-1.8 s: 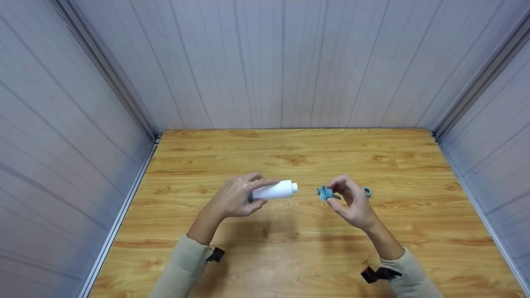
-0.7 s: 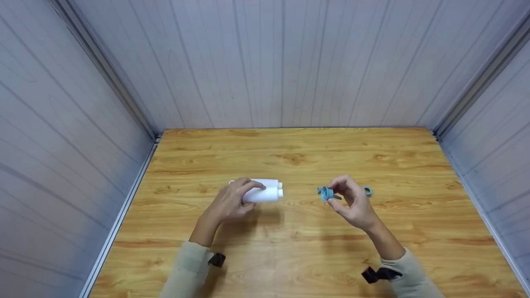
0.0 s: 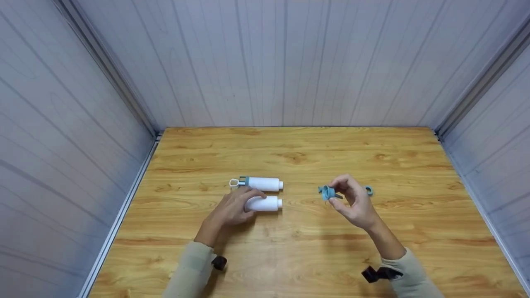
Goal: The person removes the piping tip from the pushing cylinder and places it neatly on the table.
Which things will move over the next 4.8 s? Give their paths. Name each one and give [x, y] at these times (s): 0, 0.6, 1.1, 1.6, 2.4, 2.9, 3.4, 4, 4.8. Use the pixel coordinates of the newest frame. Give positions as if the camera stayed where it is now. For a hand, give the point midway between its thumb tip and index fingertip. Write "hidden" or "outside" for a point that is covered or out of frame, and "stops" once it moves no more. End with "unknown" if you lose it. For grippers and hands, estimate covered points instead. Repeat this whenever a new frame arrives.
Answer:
blue screw ring cap: [327, 193] [327, 193] [327, 193] [327, 194] [328, 194] [324, 195] [320, 194] [316, 192] [309, 190]
slender blue piping tip: [336, 196] [337, 197] [336, 197] [336, 197] [337, 197] [333, 198] [329, 197] [324, 195] [317, 194]
left hand: [257, 203] [257, 207] [258, 210] [258, 209] [260, 200] [267, 191] [281, 186] [298, 187] [304, 188]
right hand: [327, 191] [327, 192] [327, 192] [328, 192] [327, 193] [323, 194] [318, 194] [314, 191] [307, 189]

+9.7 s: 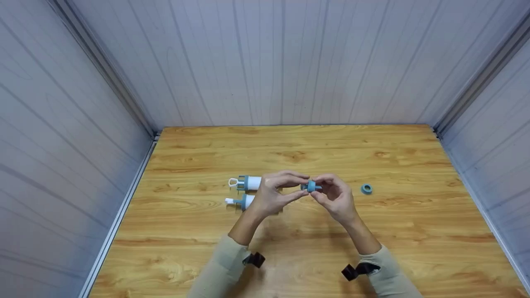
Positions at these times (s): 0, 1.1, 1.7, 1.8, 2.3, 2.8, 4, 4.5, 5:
blue screw ring cap: [311, 186] [325, 182] [347, 181] [349, 182] [365, 184] [374, 189] [374, 198] [371, 202] [372, 205]
slender blue piping tip: [310, 187] [309, 185] [322, 187] [324, 187] [335, 188] [339, 191] [335, 203] [332, 205] [328, 206]
left hand: [305, 186] [300, 186] [314, 186] [317, 186] [330, 188] [332, 189] [330, 202] [327, 203] [323, 205]
right hand: [311, 186] [324, 181] [345, 181] [348, 182] [363, 183] [373, 188] [374, 197] [370, 201] [368, 204]

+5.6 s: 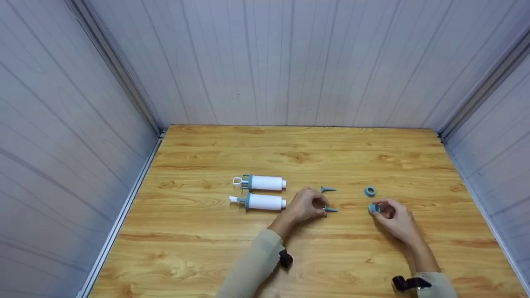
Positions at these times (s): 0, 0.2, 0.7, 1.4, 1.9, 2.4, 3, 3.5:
left hand: [326, 208] [325, 208] [324, 208] [324, 209] [325, 208] [326, 202] [318, 194] [295, 191]
right hand: [370, 206] [370, 207] [370, 207] [370, 209] [370, 208] [375, 203] [380, 193] [384, 192]

